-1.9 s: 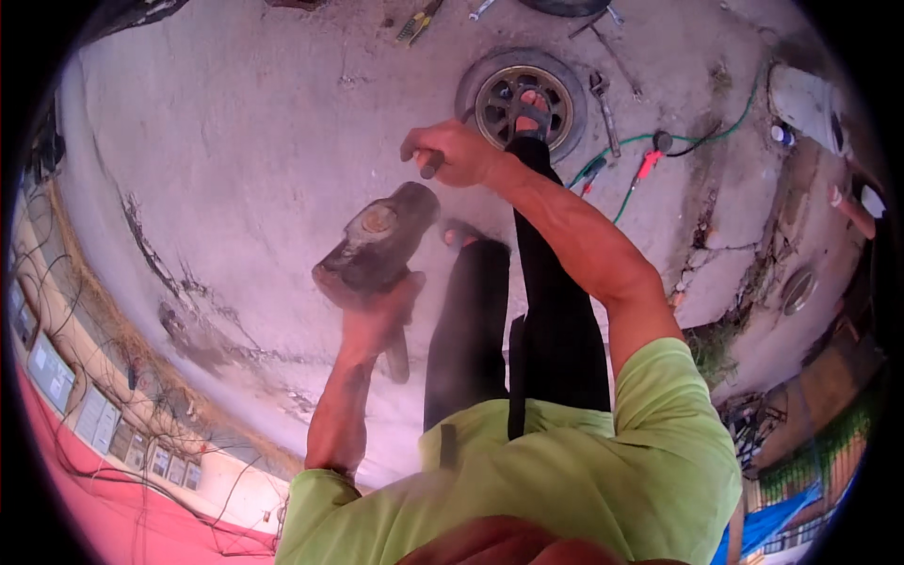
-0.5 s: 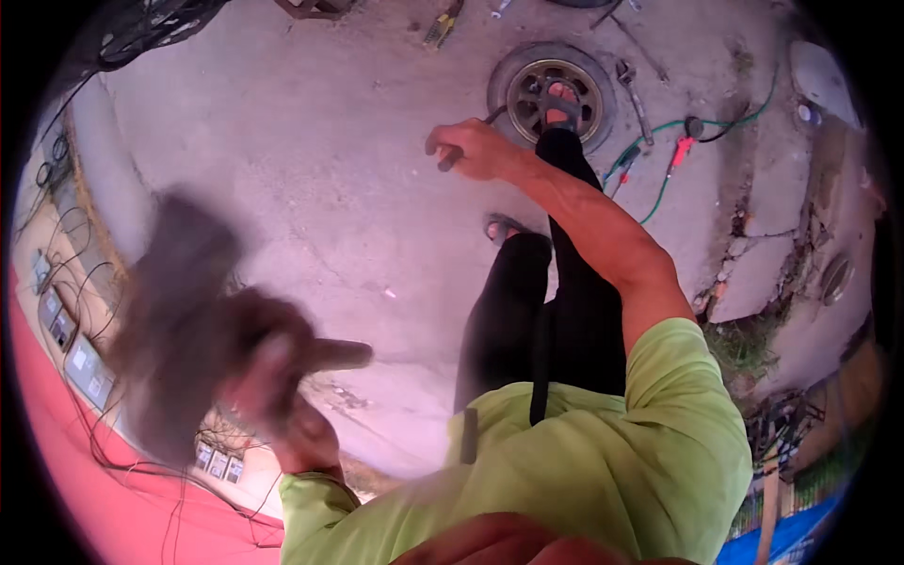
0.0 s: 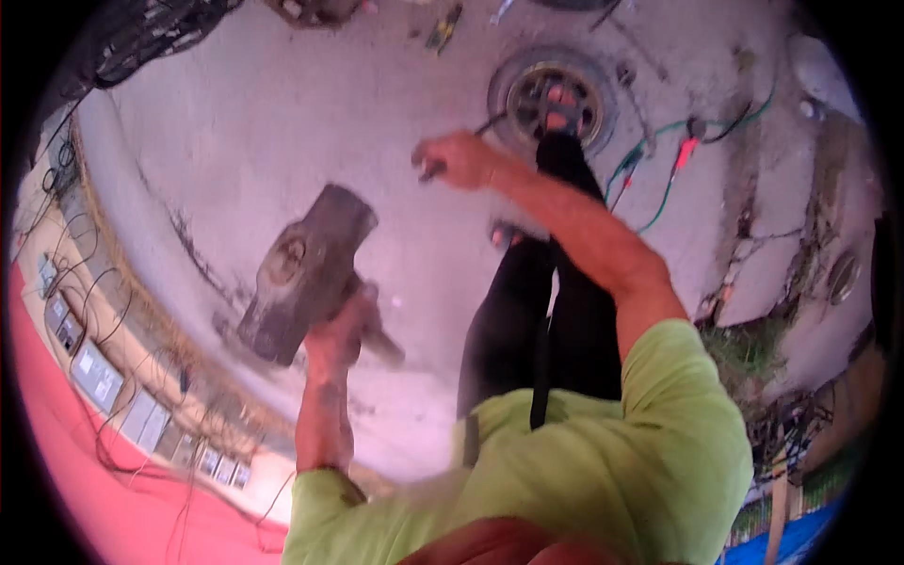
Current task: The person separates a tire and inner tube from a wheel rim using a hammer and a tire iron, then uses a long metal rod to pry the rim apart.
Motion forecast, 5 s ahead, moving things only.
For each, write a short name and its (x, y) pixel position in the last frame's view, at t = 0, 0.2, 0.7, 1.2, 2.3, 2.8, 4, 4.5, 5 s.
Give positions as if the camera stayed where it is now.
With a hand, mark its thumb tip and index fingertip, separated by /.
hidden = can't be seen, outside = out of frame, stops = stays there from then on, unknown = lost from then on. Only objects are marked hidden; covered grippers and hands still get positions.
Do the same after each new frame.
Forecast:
sledgehammer with wooden handle: (316, 287) (367, 270) (153, 393) (305, 276) (333, 291) (437, 327) (453, 325) (454, 323) (455, 318)
long metal pry rod: (460, 148) (460, 155) (467, 135) (462, 159) (454, 148) (463, 181) (449, 202) (459, 196) (464, 191)
left hand: (370, 280)/(363, 287) (408, 275)/(398, 277) (212, 382)/(185, 350) (357, 278)/(353, 280) (371, 301)/(372, 303) (458, 333)/(459, 341) (471, 327)/(466, 333) (472, 324)/(467, 328) (472, 318)/(471, 327)
right hand: (435, 173)/(423, 165) (435, 167)/(423, 161) (438, 149)/(423, 144) (440, 169)/(424, 163) (434, 179)/(418, 172) (452, 218)/(434, 208) (445, 234)/(433, 232) (453, 225)/(443, 224) (462, 224)/(448, 222)

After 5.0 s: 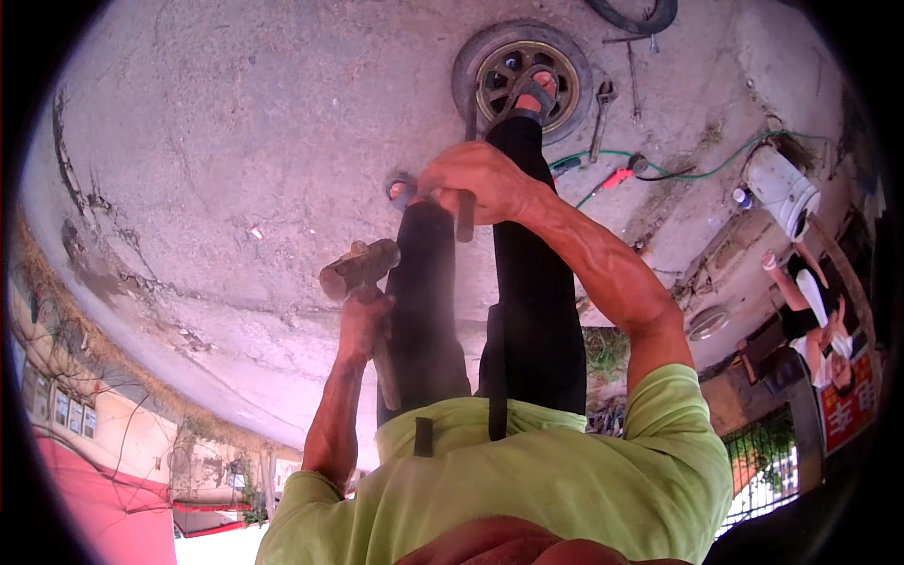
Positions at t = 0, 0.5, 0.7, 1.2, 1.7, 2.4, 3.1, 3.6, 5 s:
sledgehammer with wooden handle: (367, 294) (370, 292) (371, 291) (368, 290) (376, 236) (338, 247) (348, 193) (340, 100) (332, 82)
long metal pry rod: (469, 158) (468, 165) (473, 164) (484, 159) (475, 124) (499, 104) (535, 156) (510, 182) (546, 150)
left hand: (389, 299)/(386, 309) (391, 297)/(389, 307) (393, 295)/(391, 303) (395, 302)/(388, 308) (419, 290)/(405, 305) (382, 279)/(368, 276) (359, 199)/(360, 205) (305, 117)/(313, 115) (517, 82)/(533, 96)
right hand: (445, 196)/(432, 188) (446, 199)/(430, 195) (450, 200)/(436, 194) (459, 184)/(450, 179) (445, 138)/(431, 131) (469, 122)/(459, 107) (524, 160)/(527, 138) (528, 230)/(509, 200) (570, 175)/(544, 187)

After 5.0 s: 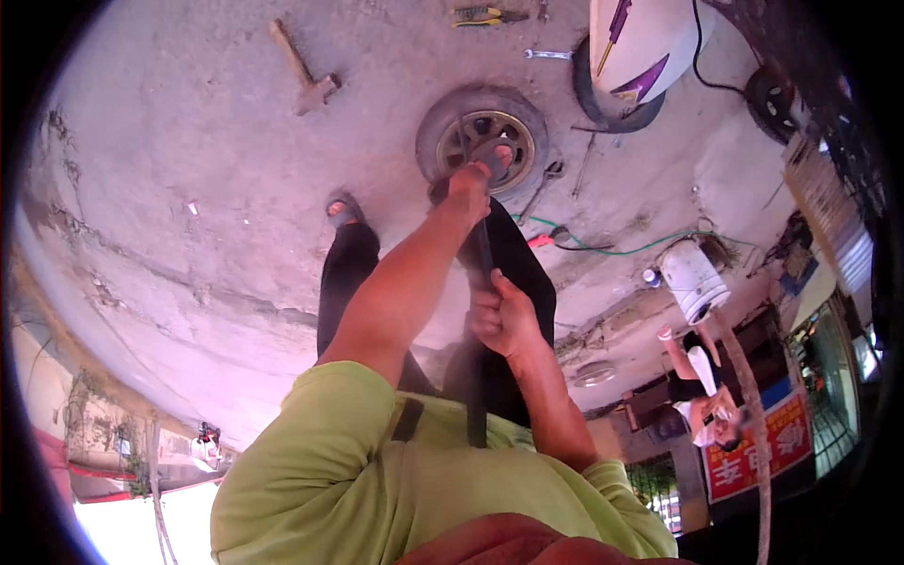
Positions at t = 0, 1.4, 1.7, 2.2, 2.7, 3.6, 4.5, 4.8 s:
long metal pry rod: (482, 237) (476, 206) (457, 202) (445, 235) (448, 243) (463, 235) (457, 223) (456, 231)
left hand: (477, 161)/(486, 179) (450, 133)/(429, 101) (427, 155)/(400, 134) (424, 167)/(445, 172) (423, 165)/(443, 170) (437, 166)/(448, 173) (428, 157)/(444, 164) (432, 159)/(446, 167)
right hand: (495, 271)/(472, 276) (508, 290)/(488, 287) (483, 298)/(467, 295) (463, 309)/(447, 318) (467, 297)/(457, 323) (470, 284)/(465, 314) (468, 283)/(472, 297) (473, 288)/(481, 292)

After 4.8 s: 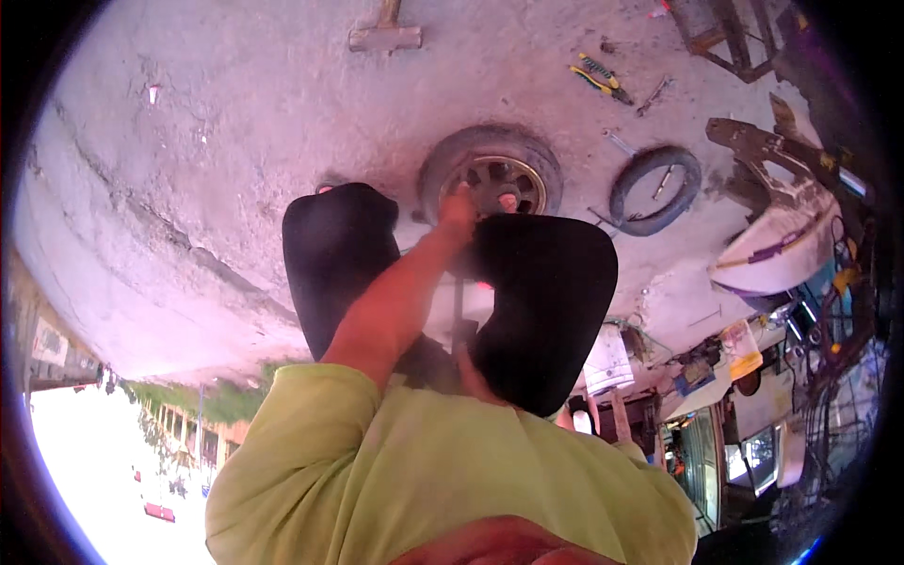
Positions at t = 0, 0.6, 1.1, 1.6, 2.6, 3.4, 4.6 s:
sledgehammer with wooden handle: (386, 30) (386, 30) (386, 30) (386, 30) (386, 30) (378, 25) (359, 457)
long metal pry rod: (460, 275) (462, 276) (466, 266) (453, 279) (486, 301) (508, 258) (503, 374)
left hand: (465, 182)/(469, 194) (462, 186)/(476, 200) (467, 181)/(477, 202) (459, 183)/(477, 196) (477, 179)/(483, 197) (379, 13)/outside (379, 492)/(375, 474)
right hand: (467, 348)/(464, 349) (463, 352)/(467, 350) (469, 344)/(467, 354) (444, 351)/(431, 382) (476, 410)/(491, 388) (524, 392)/(529, 397) (488, 383)/(489, 380)

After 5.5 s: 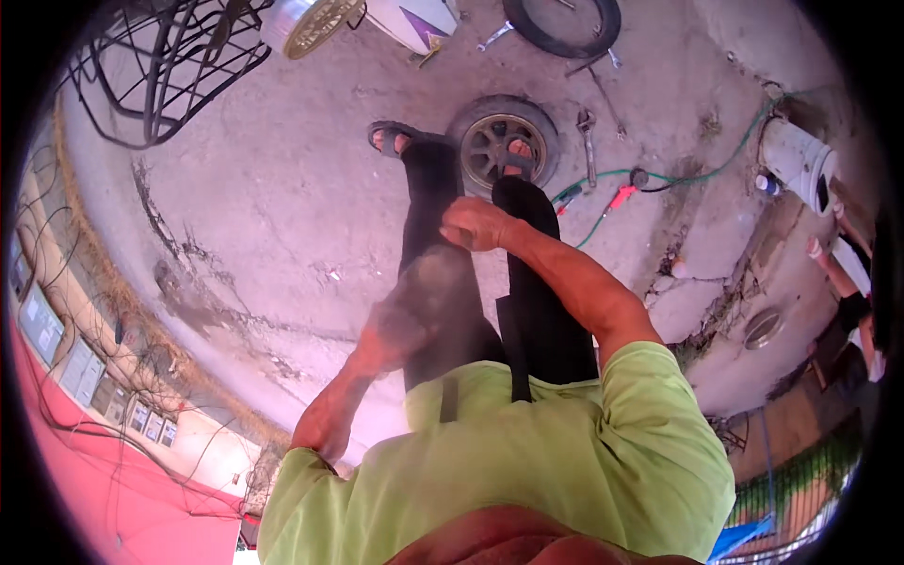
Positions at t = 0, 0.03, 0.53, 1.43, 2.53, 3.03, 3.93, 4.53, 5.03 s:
sledgehammer with wooden handle: (421, 299) (421, 295) (397, 256) (376, 229) (359, 265) (314, 334) (324, 274) (351, 239) (360, 243)
long metal pry rod: (462, 202) (463, 200) (450, 174) (427, 173) (432, 179) (426, 173) (431, 179) (443, 173) (444, 165)
left hand: (427, 318)/(429, 283) (429, 317)/(430, 283) (414, 292)/(406, 242) (392, 251)/(388, 232) (390, 250)/(384, 243) (373, 263)/(369, 261) (364, 278)/(351, 255) (372, 270)/(361, 245) (381, 271)/(375, 276)
right hand: (446, 234)/(459, 231) (446, 233)/(459, 230) (432, 205)/(444, 206) (404, 204)/(411, 198) (415, 190)/(425, 190) (409, 187)/(418, 187) (417, 191)/(425, 191) (418, 187)/(430, 188) (421, 174)/(430, 175)

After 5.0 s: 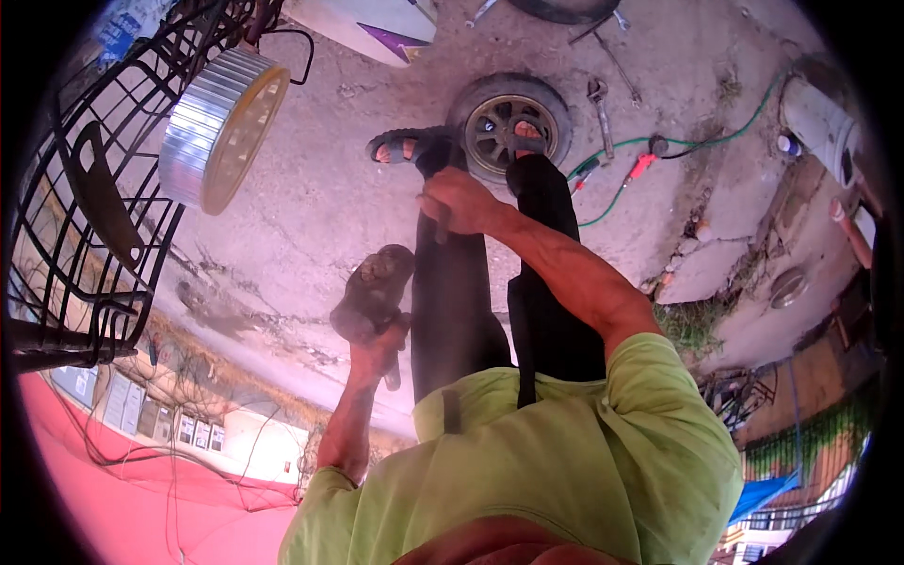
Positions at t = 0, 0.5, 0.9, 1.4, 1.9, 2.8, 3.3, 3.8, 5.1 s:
sledgehammer with wooden handle: (376, 304) (345, 363) (356, 283) (386, 264) (378, 275) (375, 278) (387, 212) (392, 219) (392, 219)
long metal pry rod: (449, 191) (447, 180) (439, 174) (453, 170) (437, 175) (480, 220) (485, 235) (487, 251) (524, 209)
left hand: (403, 318)/(398, 323) (390, 328)/(387, 331) (391, 301)/(387, 299) (376, 326)/(366, 309) (380, 302)/(374, 296) (382, 295)/(378, 297) (381, 253)/(376, 246) (464, 214)/(479, 212) (491, 167)/(507, 167)
right hand: (425, 206)/(436, 204) (422, 191)/(434, 192) (417, 188)/(431, 188) (418, 193)/(430, 192) (415, 208)/(426, 205) (489, 232)/(479, 221) (501, 274)/(504, 264) (490, 310)/(493, 285) (546, 239)/(555, 266)

